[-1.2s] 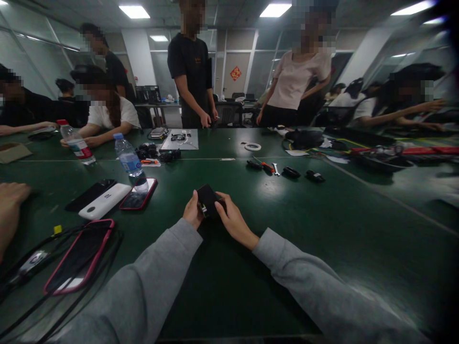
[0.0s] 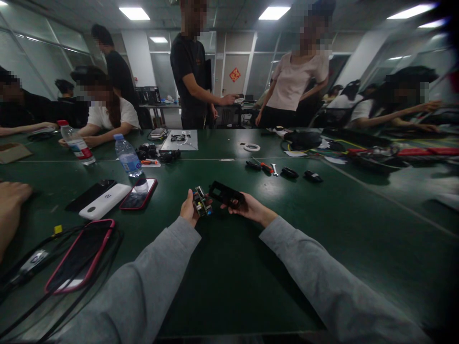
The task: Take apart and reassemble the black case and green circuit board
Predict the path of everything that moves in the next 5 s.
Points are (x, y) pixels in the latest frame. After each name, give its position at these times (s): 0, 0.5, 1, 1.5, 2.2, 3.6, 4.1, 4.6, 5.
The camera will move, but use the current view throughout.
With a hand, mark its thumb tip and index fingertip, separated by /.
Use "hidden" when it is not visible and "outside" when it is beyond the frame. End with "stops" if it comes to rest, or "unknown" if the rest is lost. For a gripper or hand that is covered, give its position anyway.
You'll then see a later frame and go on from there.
black plastic case: (227, 195) (219, 197) (226, 195) (229, 194) hidden hidden hidden (303, 178) (206, 209)
green circuit board: (202, 202) (201, 202) (203, 201) (205, 196) (220, 183) hidden hidden (305, 176) (207, 207)
left hand: (191, 190)/(201, 192) (192, 190)/(201, 192) (192, 190)/(200, 192) (196, 189)/(200, 192) (204, 191)/(200, 184) stops
right hand: (234, 194)/(226, 198) (228, 198)/(224, 191) (233, 192)/(232, 191) (209, 218)/(204, 199) (219, 192)/(223, 181) unknown

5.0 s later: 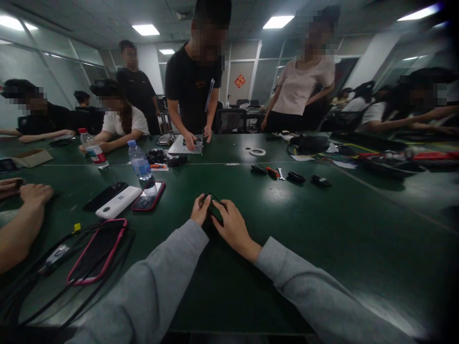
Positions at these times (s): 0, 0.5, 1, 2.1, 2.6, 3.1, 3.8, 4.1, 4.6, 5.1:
black plastic case: (214, 211) (219, 209) (218, 208) (222, 202) stops
green circuit board: (214, 209) (218, 207) (217, 207) (222, 201) stops
left hand: (210, 196)/(208, 194) (214, 199)/(209, 193) (213, 198)/(211, 193) (218, 201)/(215, 194) (222, 206)/(216, 193) stops
right hand: (217, 215)/(214, 201) (222, 212)/(226, 199) (223, 211)/(221, 202) (226, 208)/(230, 196) stops

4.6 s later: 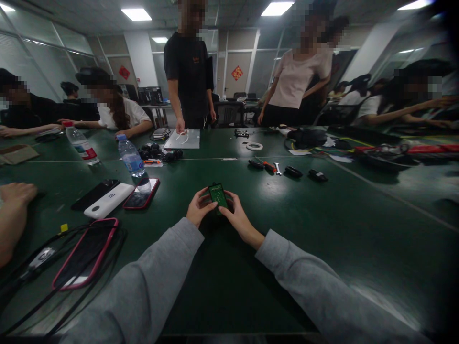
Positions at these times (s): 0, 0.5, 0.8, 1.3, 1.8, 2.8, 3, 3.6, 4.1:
black plastic case: (218, 199) (218, 199) (218, 199) (218, 199) (228, 195) (214, 199) (213, 197) (211, 199) (213, 201)
left hand: (216, 204)/(208, 189) (216, 204)/(208, 189) (215, 204)/(208, 189) (215, 204)/(208, 190) (213, 199)/(212, 191) (207, 194)/(213, 195) (208, 194)/(212, 194) (202, 192)/(216, 194) (205, 193)/(213, 193)
right hand: (220, 207)/(225, 193) (220, 208)/(225, 193) (220, 207)/(224, 192) (221, 206)/(224, 193) (227, 201)/(237, 187) (216, 211)/(217, 190) (219, 210)/(218, 191) (221, 213)/(227, 186) (213, 217)/(221, 190)

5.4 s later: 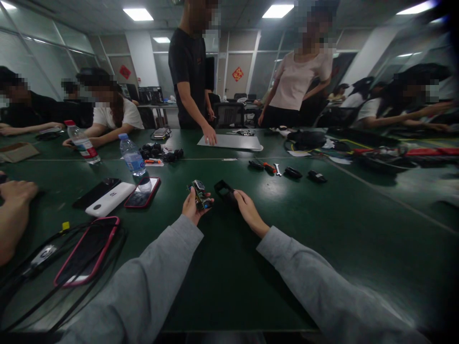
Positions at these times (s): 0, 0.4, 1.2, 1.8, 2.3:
black plastic case: (227, 194) (224, 201) (239, 203) (228, 204) (243, 199)
green circuit board: (202, 196) (201, 196) (210, 188) (228, 188) (248, 187)
left hand: (194, 188)/(202, 190) (194, 187)/(202, 190) (207, 191)/(205, 187) (215, 200)/(216, 190) (211, 199)/(213, 190)
right hand: (237, 192)/(231, 191) (232, 197)/(226, 197) (215, 211)/(210, 188) (226, 194)/(228, 183) (247, 193)/(247, 182)

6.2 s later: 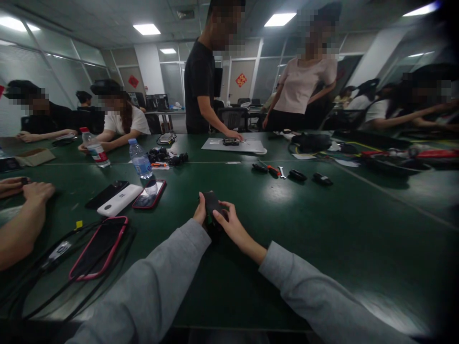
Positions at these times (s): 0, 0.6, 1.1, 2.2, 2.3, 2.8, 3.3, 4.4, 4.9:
black plastic case: (214, 206) (213, 200) (224, 185) (216, 198) (217, 199) (222, 196) (225, 192) (224, 198) (221, 200)
green circuit board: (213, 221) (210, 211) (208, 203) (209, 208) (209, 209) (210, 204) (209, 201) stops
right hand: (217, 211)/(219, 202) (212, 214)/(221, 192) (222, 204)/(227, 191) (215, 212)/(221, 194) (214, 215)/(221, 195) (217, 211)/(226, 194) (224, 206)/(232, 192) (233, 197)/(229, 197) (243, 193)/(239, 191)

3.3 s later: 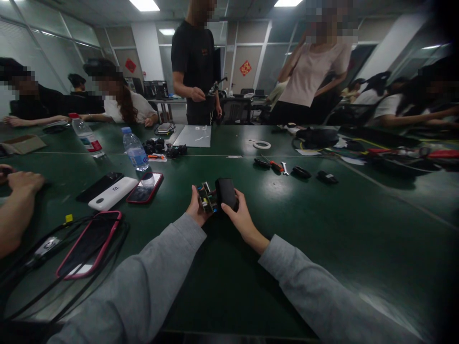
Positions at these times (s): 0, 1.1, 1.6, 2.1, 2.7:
black plastic case: (227, 194) (224, 200) (221, 203) stops
green circuit board: (207, 198) (206, 200) (206, 198) (217, 201) (241, 192)
right hand: (223, 204)/(232, 189) (233, 195)/(229, 194) (245, 191)/(240, 189) (219, 215)/(223, 189) (236, 197)/(246, 177)

